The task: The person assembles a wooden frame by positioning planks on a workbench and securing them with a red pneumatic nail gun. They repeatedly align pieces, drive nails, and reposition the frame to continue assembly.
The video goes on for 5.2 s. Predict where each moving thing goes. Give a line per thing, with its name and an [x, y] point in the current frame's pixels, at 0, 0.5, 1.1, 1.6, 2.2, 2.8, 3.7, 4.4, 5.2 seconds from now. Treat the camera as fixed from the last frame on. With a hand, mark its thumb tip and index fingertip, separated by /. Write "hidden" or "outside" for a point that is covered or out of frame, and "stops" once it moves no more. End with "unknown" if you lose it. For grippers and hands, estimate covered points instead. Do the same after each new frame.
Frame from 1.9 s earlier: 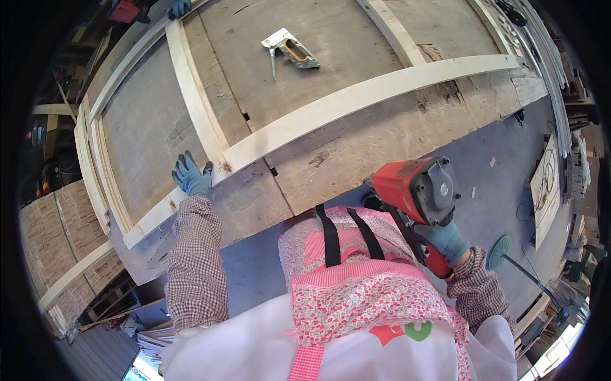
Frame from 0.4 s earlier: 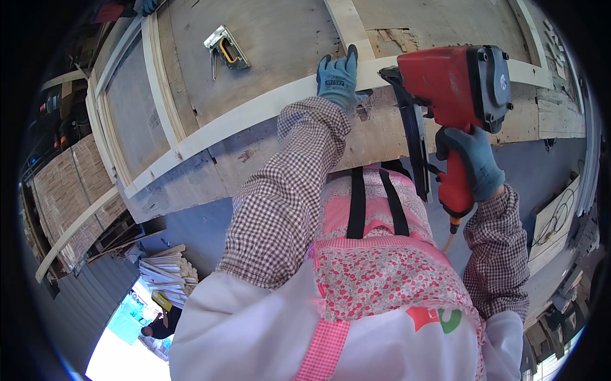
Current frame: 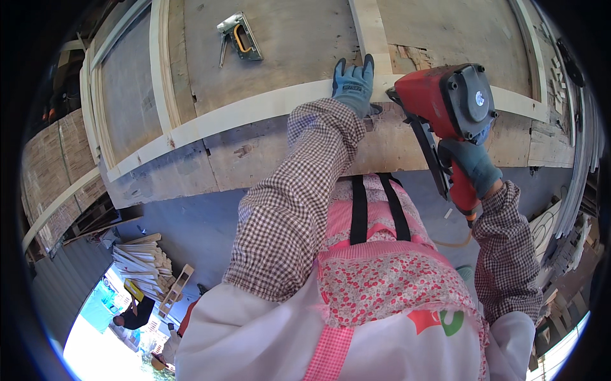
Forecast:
red pneumatic nail gun: [442, 114] [438, 104] [533, 160] [565, 122] [572, 104] hidden hidden hidden hidden
ladder-shaped wooden frame: [267, 33] [267, 33] [267, 33] [267, 33] [267, 33] [262, 16] [288, 81] [249, 170] [292, 311]
left hand: [376, 109]/[365, 58] [362, 119]/[351, 67] [359, 118]/[338, 72] [396, 115]/[362, 95] [332, 126]/[332, 132] [227, 137]/[236, 126] [379, 260]/[363, 245] [373, 326]/[364, 316] [358, 361]/[354, 356]
right hand: [442, 141]/[443, 134] [434, 138]/[436, 126] [507, 184]/[508, 164] [557, 144]/[565, 137] [486, 114]/[483, 72] [525, 133]/[513, 105] [459, 34]/[449, 37] [421, 129]/[399, 106] [265, 336]/[264, 323]

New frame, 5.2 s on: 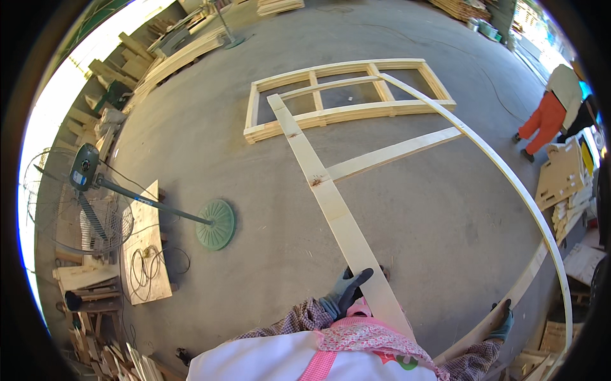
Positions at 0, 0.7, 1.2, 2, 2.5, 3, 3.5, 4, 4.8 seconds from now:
ladder-shaped wooden frame: [453, 219] [366, 100] [346, 77] [349, 97] [347, 99] [346, 96] [340, 112] [339, 109] [353, 81]
left hand: [368, 269]/[375, 264] [297, 128]/[304, 130] [304, 106]/[308, 108] [321, 122]/[323, 125] [320, 124]/[325, 131] [300, 126]/[305, 133] [309, 125]/[309, 132] [314, 129]/[317, 136] [272, 107]/[275, 113]
right hand: [509, 299]/[500, 301] [435, 75]/[436, 83] [392, 55]/[392, 58] [393, 85]/[393, 86] [387, 91]/[388, 92] [388, 90]/[389, 92] [405, 94]/[406, 96] [400, 92]/[401, 94] [398, 114]/[392, 103]

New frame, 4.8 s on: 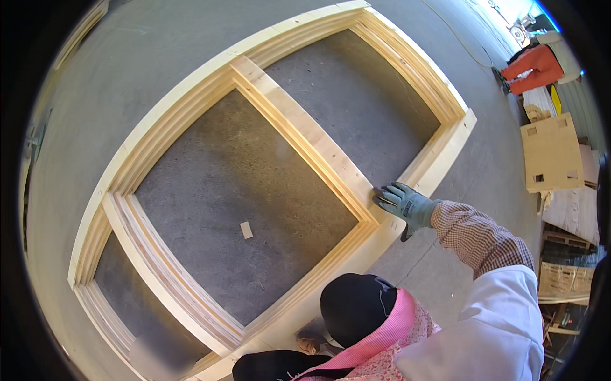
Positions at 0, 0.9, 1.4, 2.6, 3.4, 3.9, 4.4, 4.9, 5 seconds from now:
ladder-shaped wooden frame: [243, 195] [253, 192] [342, 349] stops
left hand: [147, 338]/[158, 333] [234, 339]/[249, 329] outside outside outside outside outside outside outside
right hand: [405, 238]/[375, 199] [409, 220]/[377, 203] outside/[356, 375] outside outside outside outside outside outside

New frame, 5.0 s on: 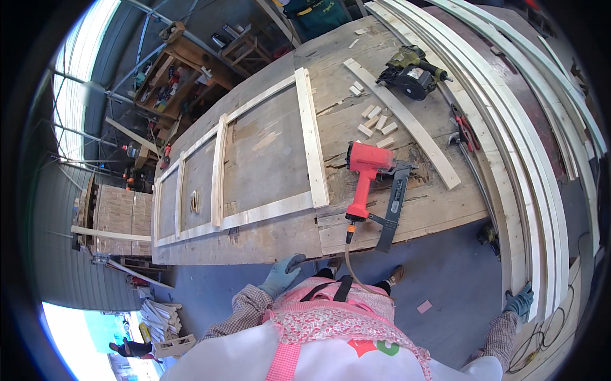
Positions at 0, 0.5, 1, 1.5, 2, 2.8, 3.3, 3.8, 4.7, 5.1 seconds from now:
long pale wooden plank: [489, 148] [494, 143] [468, 200] [425, 167] [452, 165] [448, 108] hidden hidden hidden hidden
long pale wooden plank with knots: hidden hidden [147, 196] [147, 196] [147, 196] [147, 196] [147, 196] [167, 217] [178, 235] [206, 244]
left hand: [300, 270]/[303, 257] [321, 265]/[324, 250] [441, 179]/[450, 191] [446, 182]/[447, 182] [474, 174]/[469, 168] [286, 273]/[291, 270] [234, 232]/[241, 229] [217, 237]/[226, 236] [180, 238]/[189, 235] [204, 244]/[211, 246]
right hand: [511, 295]/[531, 281] [528, 296]/[535, 287] outside [456, 355]/[463, 349] [488, 313]/[485, 317] [492, 182]/[502, 174] [316, 161]/[307, 139] [262, 162]/[245, 144] [261, 205]/[261, 203] [293, 212]/[288, 192]

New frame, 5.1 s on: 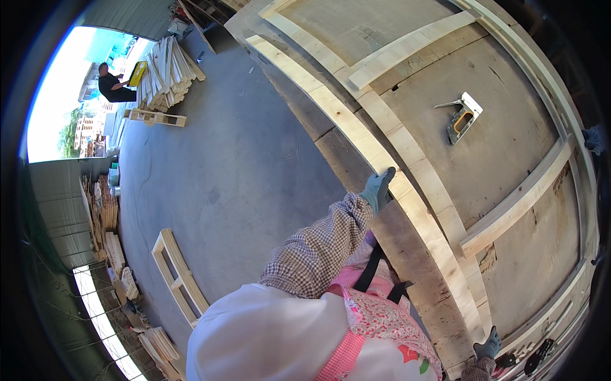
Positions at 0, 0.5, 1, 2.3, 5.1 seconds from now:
metal staple gun with orange handle: [463, 118] [463, 118] [465, 126] [331, 142] [332, 148]
long pale wooden plank with knots: [405, 193] [379, 169] [374, 163] [393, 201] [393, 201]
left hand: [391, 168]/[390, 174] [349, 180]/[352, 170] [346, 124]/[347, 95] [316, 176]/[331, 153] [306, 181]/[328, 170]
right hand: [479, 345]/[497, 325] [477, 135]/[493, 135] [475, 132]/[478, 138] [332, 150]/[337, 149] [327, 141]/[334, 157]

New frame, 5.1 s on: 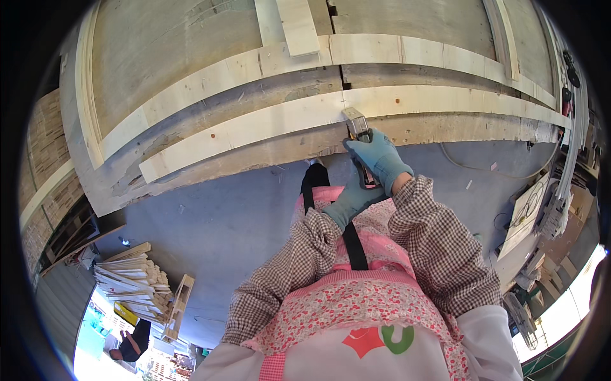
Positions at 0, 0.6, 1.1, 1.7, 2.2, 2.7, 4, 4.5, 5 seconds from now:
metal staple gun with orange handle: [360, 141] [422, 128] [412, 124] [408, 130] [409, 125] [509, 160] [514, 154] [533, 143] [541, 120]
long pale wooden plank with knots: [411, 99] [411, 99] [411, 99] [411, 99] [411, 99] [442, 90] [422, 67] [437, 69] [457, 68]
left hand: [396, 193]/[377, 157] [449, 172]/[421, 138] [427, 162]/[410, 142] [431, 179]/[412, 154] [424, 170]/[417, 159] [441, 117]/[443, 83] [365, 30]/[341, 33] [414, 48]/[412, 19] [525, 121]/[529, 96]
right hand: [348, 143]/[362, 142] [410, 124]/[415, 127] [411, 124]/[416, 126] [417, 140]/[418, 137] [427, 139]/[421, 133] [503, 159]/[499, 157] [509, 147]/[506, 148] [527, 148]/[532, 146] [548, 125]/[553, 118]

